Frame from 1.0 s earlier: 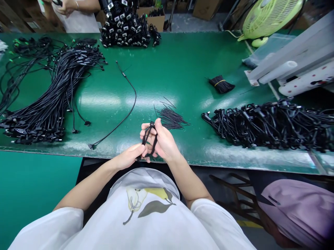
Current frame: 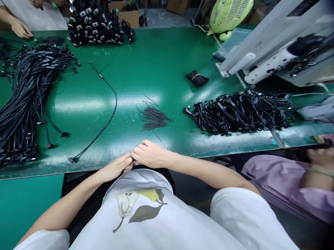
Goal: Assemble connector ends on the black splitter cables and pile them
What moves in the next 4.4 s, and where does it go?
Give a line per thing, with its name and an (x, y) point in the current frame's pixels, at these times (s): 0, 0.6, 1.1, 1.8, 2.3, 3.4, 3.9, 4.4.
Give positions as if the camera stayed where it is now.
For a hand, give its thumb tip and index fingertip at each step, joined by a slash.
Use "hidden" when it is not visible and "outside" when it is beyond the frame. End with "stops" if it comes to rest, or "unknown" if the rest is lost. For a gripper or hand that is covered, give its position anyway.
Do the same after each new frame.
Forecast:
black splitter cable: (133, 160) (132, 156) (129, 137) (128, 155) (127, 166) (124, 135) (129, 123) (135, 134)
left hand: (133, 158)/(133, 165) (134, 154)/(132, 161) (131, 143)/(132, 149) (135, 150)/(133, 158) (135, 167)/(133, 164) (118, 125)/(125, 125) (160, 140)/(169, 137) (139, 140)/(144, 147)
right hand: (134, 160)/(137, 157) (135, 155)/(136, 151) (162, 139)/(161, 141) (131, 155)/(131, 154) (134, 165)/(140, 162) (125, 137)/(131, 144) (132, 142)/(135, 146) (140, 139)/(143, 146)

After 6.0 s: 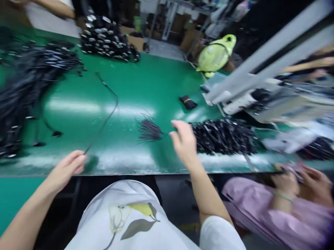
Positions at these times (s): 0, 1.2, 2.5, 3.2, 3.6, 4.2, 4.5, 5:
black splitter cable: hidden (61, 128) (108, 149) (113, 157) (115, 163) (124, 166) (128, 169) (131, 163)
right hand: (175, 133)/(173, 123) (120, 127)/(118, 126) (107, 134)/(109, 143) (102, 141)/(105, 141) (109, 133)/(110, 139) (124, 166)/(128, 163) (130, 167)/(133, 168) (140, 154)/(139, 152)

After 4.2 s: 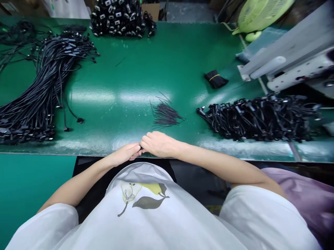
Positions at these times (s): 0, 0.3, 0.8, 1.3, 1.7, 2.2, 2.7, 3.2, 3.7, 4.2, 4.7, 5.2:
black splitter cable: (141, 148) (146, 151) (149, 145) (139, 127) (143, 127) (132, 156) (133, 156) (136, 126) (136, 124) (140, 134) (140, 122) (152, 130)
black twist tie: (165, 97) (165, 97) (165, 97) (168, 94) (139, 131) hidden hidden hidden hidden hidden hidden hidden
left hand: (142, 145)/(140, 153) (146, 151)/(144, 156) (147, 150)/(145, 158) (142, 130)/(144, 133) (143, 131)/(147, 130) (141, 150)/(138, 154) (144, 154)/(140, 153) (137, 124)/(139, 125) unknown
right hand: (141, 148)/(145, 146) (147, 149)/(150, 151) (157, 138)/(156, 135) (172, 101)/(171, 101) (145, 135)/(143, 136) (140, 151)/(142, 148) (143, 153)/(148, 150) (137, 128)/(139, 132) (138, 133)/(141, 137) (145, 133)/(146, 138) (154, 133)/(151, 136) (161, 129)/(163, 129)

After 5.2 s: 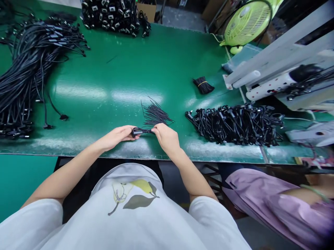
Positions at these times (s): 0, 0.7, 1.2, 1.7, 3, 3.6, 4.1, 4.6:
large bundle of black cables: (29, 73) (29, 73) (29, 73) (29, 73) (29, 73) (30, 90) (45, 92) (63, 95)
left hand: (133, 128)/(139, 130) (138, 137)/(140, 121) (134, 122)/(137, 129) (135, 123)/(139, 119) (56, 111)/(57, 105) outside (41, 73)/(46, 80) (65, 86)/(69, 87)
right hand: (150, 131)/(152, 131) (147, 135)/(146, 137) (143, 139)/(141, 134) (143, 136)/(142, 128) unknown

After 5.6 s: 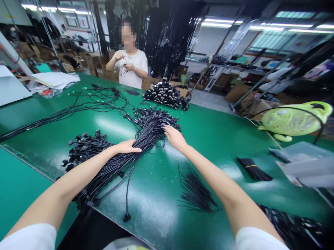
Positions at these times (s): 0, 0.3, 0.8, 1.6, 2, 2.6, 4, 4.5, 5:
large bundle of black cables: (135, 149) (140, 145) (142, 146) (139, 146) (138, 146) (135, 144) stops
long black cables with green connectors: (81, 106) (81, 106) (101, 104) (62, 109) stops
black splitter cable: hidden hidden hidden hidden hidden (127, 167) (124, 111) (115, 119) (106, 126)
left hand: (142, 151)/(141, 145) (132, 132)/(130, 135) (120, 111)/(122, 109) (96, 119)/(94, 114) (103, 181)/(107, 169) (122, 185)/(130, 173) (66, 149)/(72, 150) unknown
right hand: (166, 132)/(163, 127) (134, 132)/(134, 132) (134, 132)/(137, 134) (143, 129)/(143, 131) (150, 133)/(149, 129) (141, 151)/(141, 150) (162, 110)/(159, 119) (151, 127)/(153, 129) (168, 151)/(172, 154)

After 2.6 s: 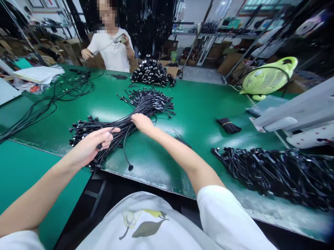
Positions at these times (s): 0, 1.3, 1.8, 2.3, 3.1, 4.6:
black splitter cable: (117, 128) (106, 84) (100, 92) (95, 99) (136, 149) (158, 156)
left hand: (114, 137)/(121, 134) (68, 112)/(73, 115) unknown
right hand: (132, 123)/(132, 123) (139, 81)/(139, 91) (136, 101)/(139, 103) (148, 114)/(152, 117) (156, 161)/(155, 161) (157, 151)/(156, 144)

